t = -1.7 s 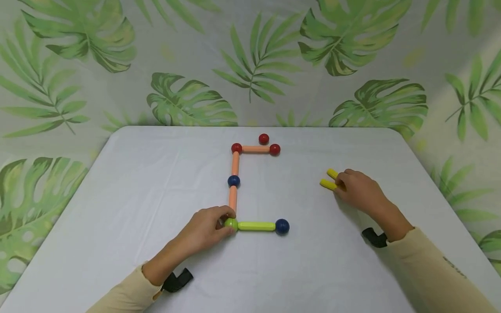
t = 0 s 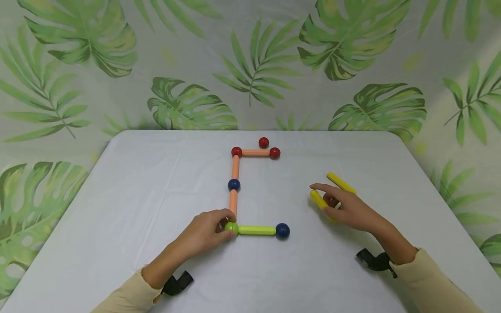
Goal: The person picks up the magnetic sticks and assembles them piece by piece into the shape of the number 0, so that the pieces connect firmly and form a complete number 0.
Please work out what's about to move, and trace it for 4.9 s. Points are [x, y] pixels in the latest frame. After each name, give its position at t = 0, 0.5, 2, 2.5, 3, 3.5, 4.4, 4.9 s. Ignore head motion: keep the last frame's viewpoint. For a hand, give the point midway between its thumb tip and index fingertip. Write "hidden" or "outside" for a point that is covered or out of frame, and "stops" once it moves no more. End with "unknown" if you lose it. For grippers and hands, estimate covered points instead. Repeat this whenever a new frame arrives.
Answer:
yellow magnetic stick: [323, 205] [309, 210] [282, 207] stops
left hand: [239, 228] [239, 228] [239, 228] [239, 228] [238, 224] [245, 211] [236, 182] [238, 182]
right hand: [319, 198] [309, 198] [284, 196] [284, 193] [281, 192] [284, 192] [275, 138] [267, 142]

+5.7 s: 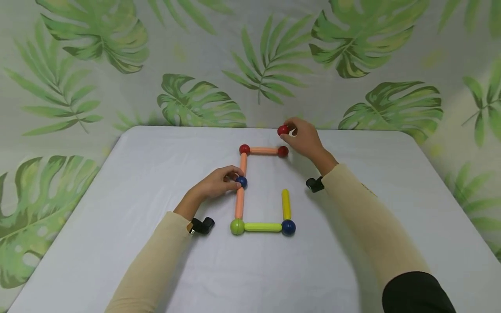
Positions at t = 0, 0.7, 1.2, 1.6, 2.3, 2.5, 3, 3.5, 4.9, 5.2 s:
red magnetic ball: [283, 131] [284, 184] [286, 184] [287, 184] [287, 184] [287, 184] [284, 184] [284, 184] stops
right hand: [285, 132] [286, 183] [289, 182] [295, 193] [291, 200] [291, 199] [292, 190] [286, 184] [308, 177] [344, 171]

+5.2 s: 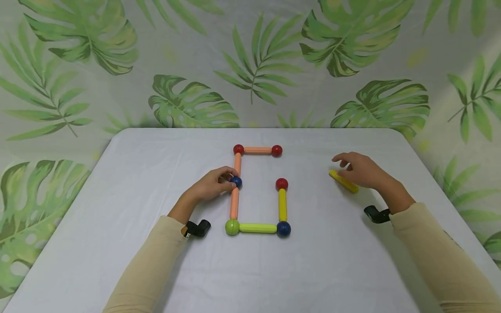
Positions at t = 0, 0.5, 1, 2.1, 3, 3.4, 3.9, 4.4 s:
yellow magnetic stick: [344, 182] [340, 186] [338, 186] [312, 160] [282, 164] stops
right hand: [336, 168] [338, 179] [335, 181] [312, 154] [284, 159] stops

